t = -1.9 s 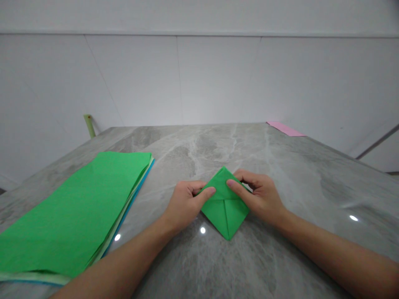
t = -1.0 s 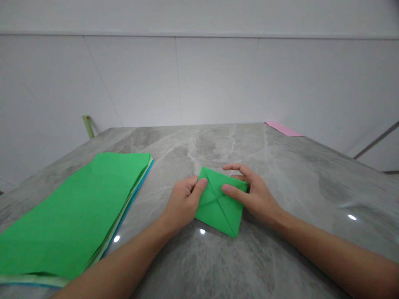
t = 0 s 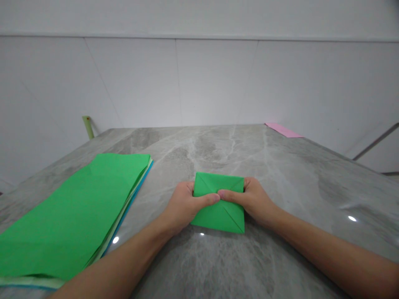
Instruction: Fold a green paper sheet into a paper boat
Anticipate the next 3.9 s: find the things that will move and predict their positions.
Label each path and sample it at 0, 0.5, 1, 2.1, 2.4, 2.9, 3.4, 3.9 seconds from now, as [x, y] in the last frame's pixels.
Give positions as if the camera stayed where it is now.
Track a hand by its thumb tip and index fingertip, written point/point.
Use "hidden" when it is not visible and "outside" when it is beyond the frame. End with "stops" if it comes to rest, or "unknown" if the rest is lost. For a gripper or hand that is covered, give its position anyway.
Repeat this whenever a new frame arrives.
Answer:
left hand: [221, 197]/[221, 194] [214, 185]/[215, 195] [206, 176]/[198, 175] [202, 176]/[194, 181] [203, 178]/[195, 178] [204, 179]/[207, 186] [213, 188]/[210, 190] [214, 188]/[210, 185]
right hand: [218, 196]/[217, 196] [224, 190]/[219, 196] [221, 189]/[218, 195] [221, 186]/[221, 193] [221, 187]/[220, 189] [221, 189]/[220, 189] [219, 190]/[219, 193] [224, 186]/[232, 195]

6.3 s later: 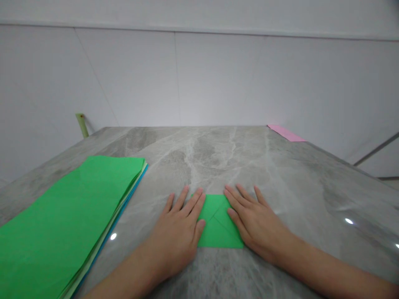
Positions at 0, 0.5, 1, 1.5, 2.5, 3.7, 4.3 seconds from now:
folded green origami paper: [218, 220] [219, 228] [209, 191] [224, 210] [215, 220] [224, 229] [225, 251]
left hand: [203, 221]/[206, 197] [197, 231]/[208, 195] [191, 181]/[203, 183] [217, 209]/[219, 201] [199, 227]/[209, 205] [224, 219]/[224, 224] [221, 224]/[212, 244]
right hand: [230, 211]/[222, 193] [231, 207]/[229, 202] [240, 206]/[239, 213] [231, 199]/[226, 201] [220, 222]/[208, 201] [223, 209]/[235, 230] [232, 204]/[243, 232]

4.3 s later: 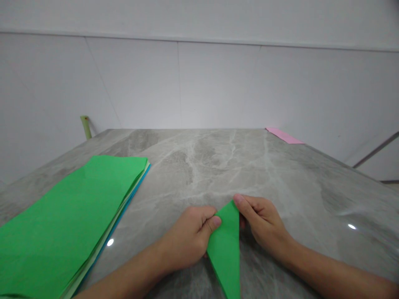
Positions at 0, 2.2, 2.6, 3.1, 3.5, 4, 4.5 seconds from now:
folded green origami paper: [227, 242] [223, 204] [220, 203] [218, 198] [221, 205] [219, 215] [219, 205]
left hand: [223, 217]/[214, 237] [217, 201]/[219, 212] [214, 199]/[217, 212] [211, 198]/[203, 186] unknown
right hand: [233, 197]/[244, 225] [222, 211]/[227, 239] [233, 191]/[234, 219] [221, 205]/[229, 227] [223, 216]/[235, 232] [223, 225]/[223, 206] [234, 201]/[220, 190]

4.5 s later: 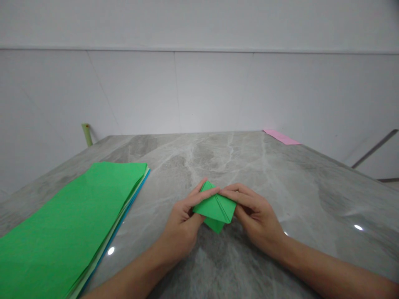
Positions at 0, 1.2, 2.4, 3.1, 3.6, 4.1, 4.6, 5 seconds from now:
folded green origami paper: [216, 208] [224, 211] [214, 229] [219, 214] [212, 203] [215, 206] [215, 207] [214, 212]
left hand: [211, 209]/[218, 191] [222, 218]/[223, 221] [211, 210]/[202, 230] [222, 214]/[223, 227] [217, 206]/[217, 216] [210, 203]/[213, 200] [211, 203]/[226, 203] [211, 201]/[223, 203]
right hand: [231, 203]/[216, 193] [219, 209]/[219, 213] [217, 210]/[230, 231] [221, 198]/[224, 213] [214, 213]/[219, 223] [225, 199]/[234, 214] [226, 207]/[217, 210] [228, 204]/[220, 209]

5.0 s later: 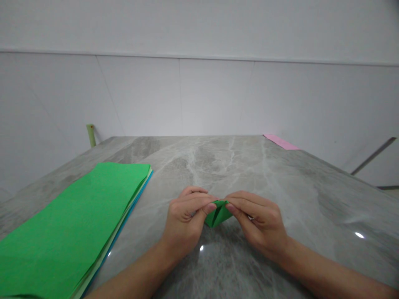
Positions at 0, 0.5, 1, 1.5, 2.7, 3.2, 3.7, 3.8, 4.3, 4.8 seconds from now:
folded green origami paper: [218, 213] [212, 189] [221, 197] [218, 239] [216, 219] [213, 213] [218, 224] [216, 230] [230, 209] [214, 185]
left hand: [214, 202]/[226, 204] [179, 178]/[185, 179] [211, 194]/[202, 186] [210, 198]/[217, 218] [212, 194]/[209, 214] [211, 190]/[207, 209] [218, 205]/[210, 225] [219, 211]/[210, 232] [220, 224]/[213, 227] [202, 188]/[195, 178]
right hand: [230, 206]/[222, 210] [246, 181]/[244, 193] [230, 192]/[231, 197] [222, 217]/[224, 216] [217, 205]/[220, 224] [209, 232]/[218, 249] [225, 208]/[235, 236] [226, 207]/[233, 231] [245, 179]/[252, 198] [240, 184]/[237, 182]

